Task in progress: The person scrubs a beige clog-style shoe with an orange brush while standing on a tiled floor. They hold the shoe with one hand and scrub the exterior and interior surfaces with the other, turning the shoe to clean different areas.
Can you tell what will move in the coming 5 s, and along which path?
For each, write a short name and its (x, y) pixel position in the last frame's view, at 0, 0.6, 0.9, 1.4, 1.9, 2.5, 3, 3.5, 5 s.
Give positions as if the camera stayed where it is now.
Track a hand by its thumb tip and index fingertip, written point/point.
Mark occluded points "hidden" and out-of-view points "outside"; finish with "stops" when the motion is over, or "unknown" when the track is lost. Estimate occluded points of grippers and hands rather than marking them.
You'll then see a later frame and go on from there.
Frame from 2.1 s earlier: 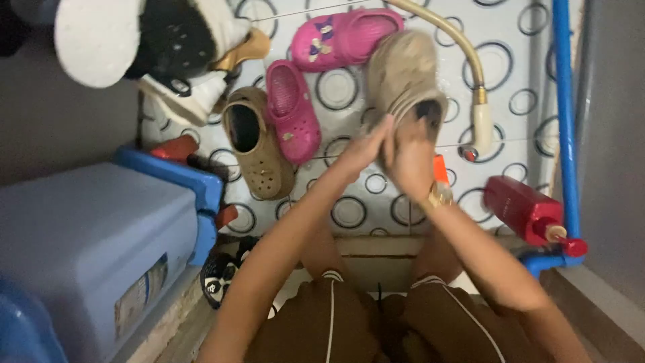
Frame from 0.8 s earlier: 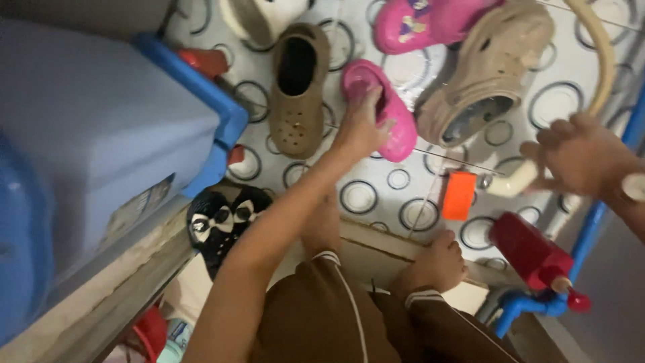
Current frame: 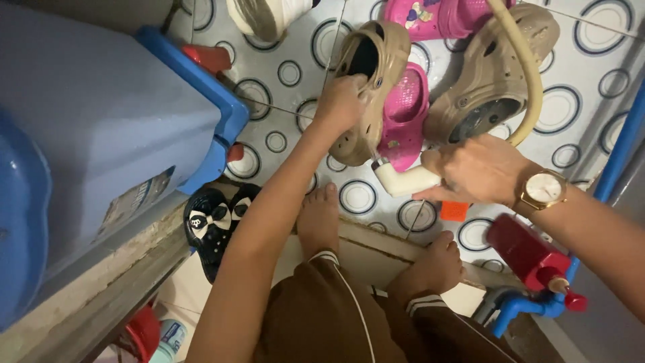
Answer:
beige clog: (369, 91) (371, 91) (372, 87) (356, 86) (360, 66) (367, 69) stops
pink clog with small charm: (403, 117) (403, 117) (403, 117) (403, 117) (403, 117) (403, 117) (403, 117) (403, 117) (415, 153)
cream bidet sprayer with hose: (405, 179) (421, 170) (396, 183) (456, 132) (576, 144) (540, 144) stops
orange scrub brush: (455, 210) (455, 210) (455, 210) (455, 210) (455, 210) (458, 206) (548, 223) (540, 259) (385, 144)
left hand: (364, 94)/(356, 99) (380, 98)/(365, 97) (377, 83)/(373, 80) (362, 114)/(365, 115) (372, 110)/(376, 110) (455, 195)/(468, 191) (558, 244)/(527, 222) (556, 251)/(518, 263) (386, 140)/(371, 145)
right hand: (421, 200)/(454, 174) (430, 181)/(458, 172) (403, 203)/(449, 192) (467, 152)/(511, 146) (579, 130)/(594, 109) (637, 257)/(638, 248) outside/(605, 256) (633, 273)/(611, 258) (415, 158)/(414, 136)

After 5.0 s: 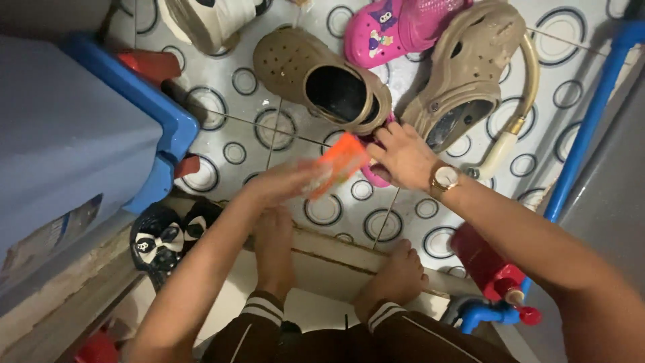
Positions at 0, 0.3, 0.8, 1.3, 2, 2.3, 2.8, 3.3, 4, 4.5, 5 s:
beige clog: (321, 81) (321, 84) (326, 100) (322, 100) (328, 102) (355, 155) (447, 113) (440, 125) (411, 150) (397, 154) (408, 139)
pink clog with small charm: (377, 166) (391, 182) (492, 85) stops
orange scrub brush: (338, 165) (396, 139) (368, 174) (386, 152) (336, 140) (401, 170) (459, 121) (440, 125) (491, 99) (464, 117) (394, 141)
left hand: (335, 164)/(327, 164) (390, 151)/(385, 153) (365, 182)/(356, 187) (301, 154)/(294, 143) (318, 173)/(311, 169) (346, 211)/(312, 162) (410, 152)/(410, 102) (389, 166)/(383, 102) (366, 182)/(369, 127) (352, 182)/(364, 131) (358, 175)/(354, 120)
right hand: (374, 174)/(372, 152) (373, 157)/(377, 145) (495, 96)/(499, 55) (384, 175)/(381, 152) (332, 181)/(330, 152) (390, 181)/(375, 176) (441, 140)/(468, 118) (422, 136)/(451, 99) (467, 111)/(493, 79) (440, 136)/(458, 107) (409, 159)/(431, 133)

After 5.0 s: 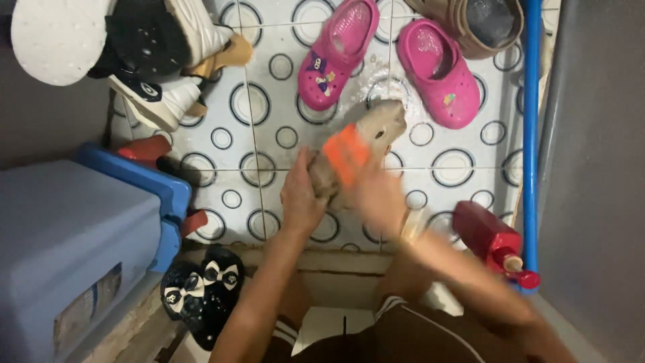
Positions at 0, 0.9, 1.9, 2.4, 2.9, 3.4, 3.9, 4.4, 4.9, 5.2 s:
beige clog: (358, 149) (353, 140) (344, 140) (351, 147) (357, 154) (355, 149) (361, 151) (361, 155) (347, 147) (343, 147)
orange scrub brush: (347, 154) (337, 162) (353, 140) (373, 133) (388, 111) (374, 122) (369, 137) (405, 105) (386, 104) (363, 136)
left hand: (325, 193)/(304, 147) (318, 188)/(296, 142) (309, 187)/(310, 153) (316, 193)/(325, 155) (320, 200)/(314, 156) (331, 191)/(301, 148) (335, 192)/(307, 153) (333, 193)/(320, 156) (315, 198)/(314, 156) (363, 161)/(338, 119)
right hand: (368, 165)/(380, 137) (333, 184)/(332, 148) (348, 159)/(345, 126) (365, 157)/(374, 122) (382, 129)/(409, 116) (384, 151)/(387, 143) (361, 176)/(379, 134) (397, 118)/(410, 85) (377, 122)/(384, 83) (359, 158)/(361, 129)

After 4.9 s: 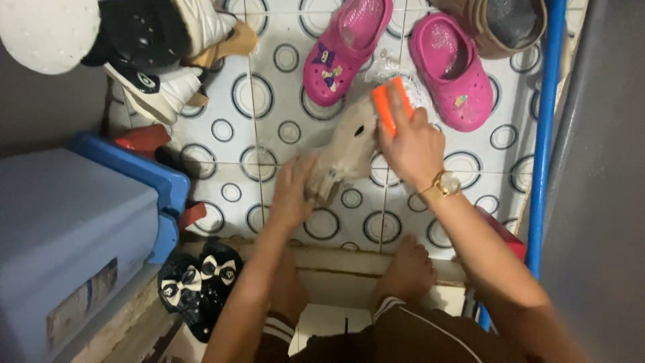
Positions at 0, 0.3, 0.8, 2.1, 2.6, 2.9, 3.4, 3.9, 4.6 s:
beige clog: (349, 147) (344, 147) (364, 152) (361, 146) (356, 153) (354, 152) (353, 154) (355, 154) (342, 152)
orange scrub brush: (392, 105) (366, 138) (386, 131) (391, 101) (391, 86) (379, 118) (383, 96) (388, 121) (361, 177)
left hand: (313, 199)/(313, 156) (365, 163)/(340, 118) (379, 163)/(354, 124) (375, 149)/(335, 109) (370, 149)/(329, 112) (371, 145)/(330, 111) (367, 142)/(323, 114) (358, 127)/(318, 116) (346, 127)/(310, 117)
right hand: (382, 123)/(390, 83) (361, 160)/(364, 130) (376, 148)/(386, 113) (378, 117)/(395, 79) (380, 100)/(396, 68) (370, 130)/(384, 99) (371, 111)/(389, 75) (382, 134)/(397, 104) (355, 199)/(355, 163)

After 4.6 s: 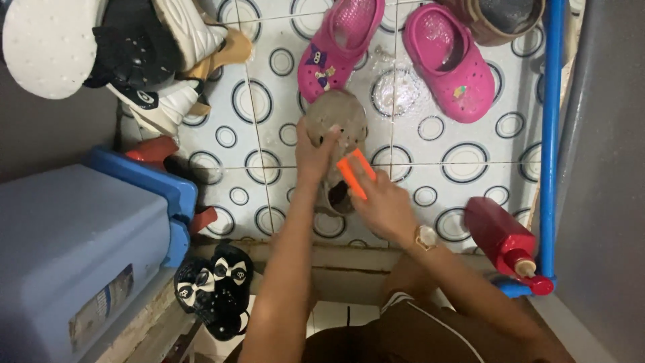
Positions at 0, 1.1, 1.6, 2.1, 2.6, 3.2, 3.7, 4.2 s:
beige clog: (338, 149) (311, 133) (371, 155) (363, 166) (362, 173) (372, 165) (366, 162) (373, 163)
orange scrub brush: (357, 173) (361, 153) (371, 150) (402, 146) (380, 182) (372, 204) (370, 186) (352, 196)
left hand: (338, 125)/(304, 116) (298, 136)/(306, 135) (357, 157)/(379, 154) (379, 186)/(366, 157) (356, 162)/(364, 164) (347, 163)/(368, 163) (348, 163)/(370, 166) (346, 164)/(364, 164)
right hand: (351, 196)/(350, 160) (356, 170)/(363, 134) (368, 170)/(370, 141) (390, 158)/(400, 126) (363, 199)/(382, 156) (369, 219)/(369, 187) (368, 201)/(375, 178) (346, 216)/(339, 181)

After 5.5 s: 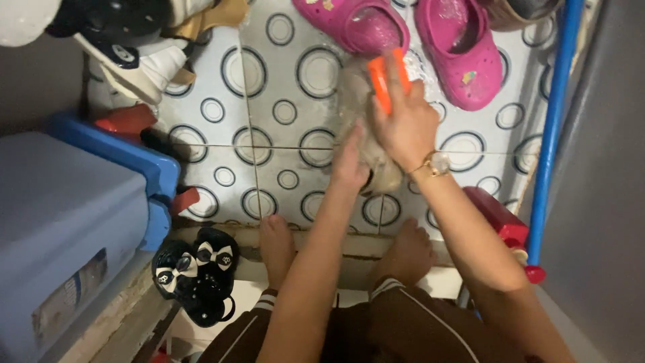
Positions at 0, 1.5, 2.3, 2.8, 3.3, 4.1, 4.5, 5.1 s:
beige clog: (363, 123) (343, 131) (341, 119) (350, 123) (362, 115) (368, 125) (374, 122) (378, 115)
orange scrub brush: (388, 81) (362, 169) (357, 141) (357, 116) (370, 124) (397, 109) (418, 76) (373, 147)
left hand: (360, 123)/(367, 117) (343, 173)/(313, 161) (356, 175)/(324, 163) (355, 174)/(332, 163) (345, 182)/(329, 148) (350, 186)/(333, 147) (353, 188)/(335, 148) (349, 183)/(334, 146)
right hand: (370, 96)/(392, 56) (353, 186)/(362, 150) (356, 160)/(345, 126) (361, 140)/(342, 101) (377, 153)/(360, 115) (397, 138)/(382, 92) (409, 98)/(408, 54) (376, 168)/(360, 138)

